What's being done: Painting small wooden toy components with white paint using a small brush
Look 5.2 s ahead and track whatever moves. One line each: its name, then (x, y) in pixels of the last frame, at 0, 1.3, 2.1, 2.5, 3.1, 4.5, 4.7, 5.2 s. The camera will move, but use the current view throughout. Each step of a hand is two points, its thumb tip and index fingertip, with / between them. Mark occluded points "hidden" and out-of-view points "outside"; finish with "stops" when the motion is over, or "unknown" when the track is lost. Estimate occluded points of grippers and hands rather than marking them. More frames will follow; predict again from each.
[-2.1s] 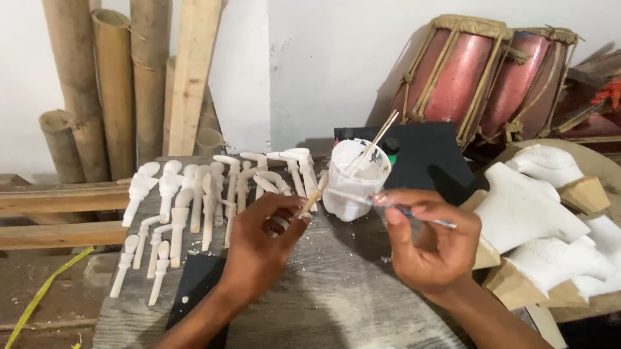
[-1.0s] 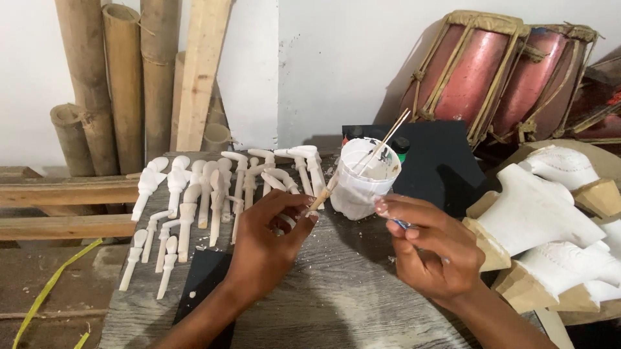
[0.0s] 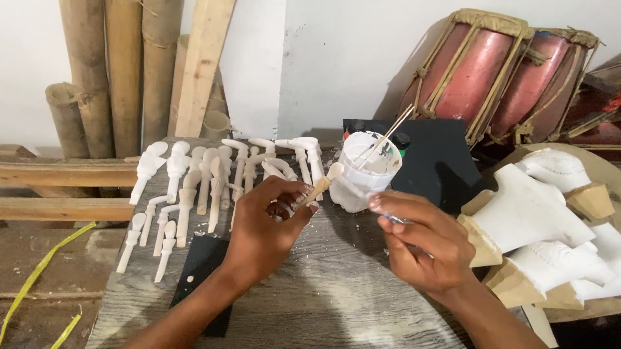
small blue-handled paintbrush: (382, 213) (390, 201) (381, 211) (383, 212) (383, 212) (368, 224) (368, 223) (416, 169)
left hand: (313, 208)/(310, 190) (314, 208)/(306, 197) (312, 207)/(306, 199) (311, 207)/(306, 200) (312, 208)/(305, 199) (310, 206)/(305, 202) (311, 207)/(304, 200) (305, 199)/(297, 189)
right hand: (384, 219)/(399, 228) (395, 215)/(409, 219) (389, 229)/(396, 228) (382, 220)/(390, 227) (388, 222)/(397, 225) (377, 237)/(378, 233) (378, 238)/(379, 234) (418, 172)/(435, 172)

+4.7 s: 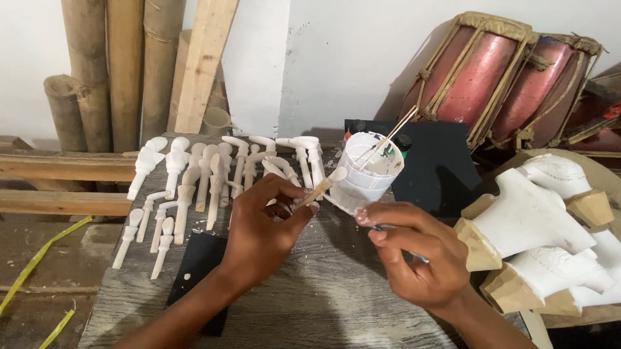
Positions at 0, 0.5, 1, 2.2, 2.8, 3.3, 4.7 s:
small carved wooden puppet hand: (323, 186) (318, 177) (318, 175) (312, 170) (313, 172) stops
small blue-handled paintbrush: (372, 225) (421, 171) (391, 167) (436, 165) (424, 177) (412, 179) (417, 183)
left hand: (313, 207)/(306, 200) (306, 199)/(299, 189) (307, 196)/(299, 187) (304, 194)/(309, 187) (306, 196)/(308, 187) stops
right hand: (382, 240)/(382, 236) (422, 174)/(440, 175) (386, 171)/(379, 166) (464, 168)/(465, 166) (455, 174)/(455, 171) (416, 184)/(406, 173) (421, 185)/(413, 180)

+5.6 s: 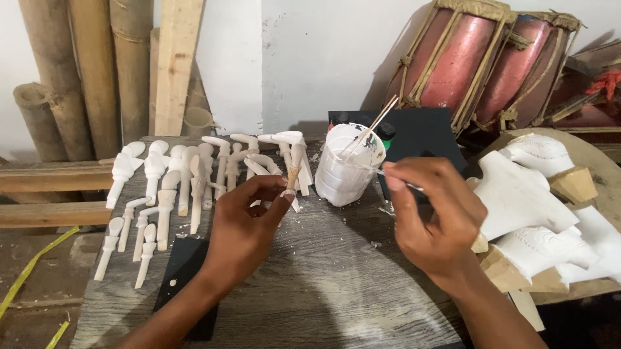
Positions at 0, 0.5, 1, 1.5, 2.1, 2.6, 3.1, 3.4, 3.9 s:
small blue-handled paintbrush: (393, 176) (368, 207) (354, 217) (349, 220) (353, 220) (347, 221) (347, 226) (347, 218) (346, 217)
right hand: (399, 174)/(392, 169) (396, 235)/(401, 225) (374, 239)/(366, 234) (376, 243)/(355, 238) (375, 254)/(365, 241) (374, 248)/(352, 241) (373, 241)/(355, 242) (373, 254)/(358, 241) (375, 243)/(353, 241)

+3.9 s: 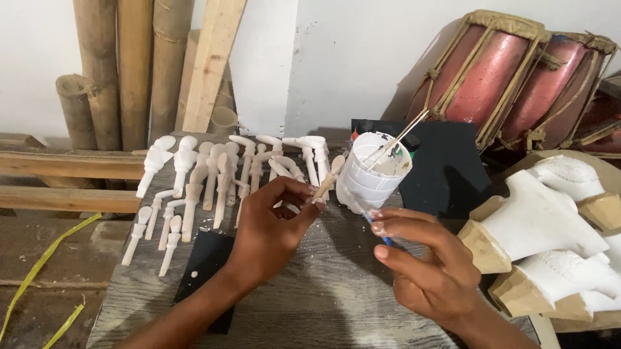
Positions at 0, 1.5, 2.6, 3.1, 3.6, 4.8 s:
small carved wooden puppet hand: (330, 178) (325, 178) (325, 177) (328, 183) (325, 178) (316, 170)
small blue-handled paintbrush: (374, 222) (366, 228) (388, 217) (372, 226) (399, 202) (451, 170)
left hand: (320, 206)/(313, 196) (319, 206)/(312, 193) (317, 203)/(311, 196) (321, 207)/(313, 194) (317, 201)/(307, 193) (313, 194)/(317, 183)
right hand: (401, 250)/(380, 246) (393, 258)/(378, 249) (413, 252)/(403, 238) (402, 262)/(387, 248) (420, 227)/(420, 224) (492, 170)/(490, 165)

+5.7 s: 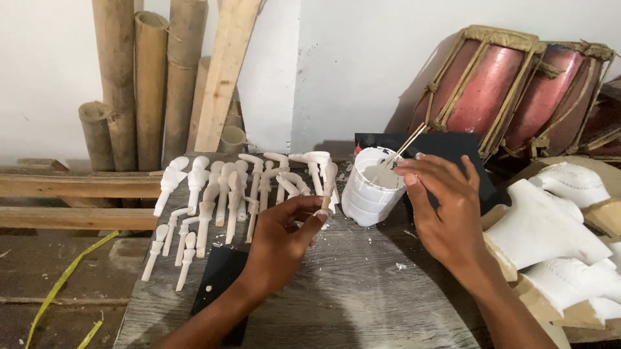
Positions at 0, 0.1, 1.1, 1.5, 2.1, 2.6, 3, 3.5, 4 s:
small carved wooden puppet hand: (328, 189) (326, 189) (329, 192) (336, 197) (335, 203) stops
small blue-handled paintbrush: (408, 170) (413, 170) (451, 190) (411, 236) (388, 239) (381, 235) (374, 240) (374, 242) (369, 245)
left hand: (324, 217)/(328, 205) (323, 216)/(327, 206) (325, 218)/(325, 209) (332, 227)/(328, 214) (331, 227)/(319, 222) (326, 226)/(314, 224) stops
right hand: (409, 179)/(395, 174) (421, 173)/(405, 173) (481, 198)/(493, 196) (434, 252)/(438, 245) (406, 266)/(412, 260) (402, 268)/(403, 259) (399, 277)/(392, 265) (396, 273)/(388, 266) (395, 274)/(387, 271)

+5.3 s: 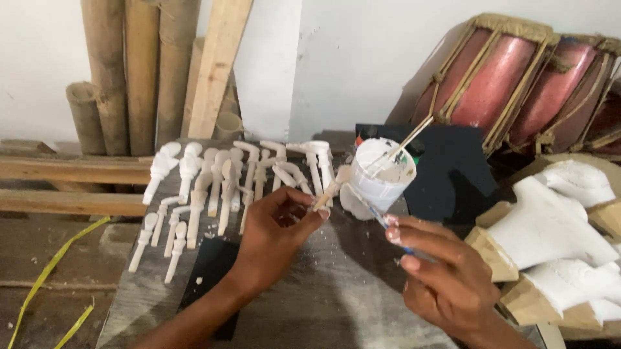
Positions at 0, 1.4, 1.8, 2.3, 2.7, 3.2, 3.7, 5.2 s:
small blue-handled paintbrush: (390, 229) (404, 227) (408, 226) (410, 228) (412, 222) (394, 233) (379, 238) (373, 238)
left hand: (323, 212)/(316, 210) (327, 212)/(326, 212) (324, 210)/(326, 209) (326, 211)/(331, 214) (325, 208)/(331, 219) (323, 205)/(327, 223) (322, 206)/(328, 216) (325, 210)/(327, 213)
right hand: (408, 273)/(404, 252) (440, 255)/(440, 251) (438, 250)/(443, 243) (442, 254)/(447, 247) (439, 245)/(440, 238) (415, 272)/(420, 263) (399, 280)/(396, 267) (395, 268)/(392, 267)

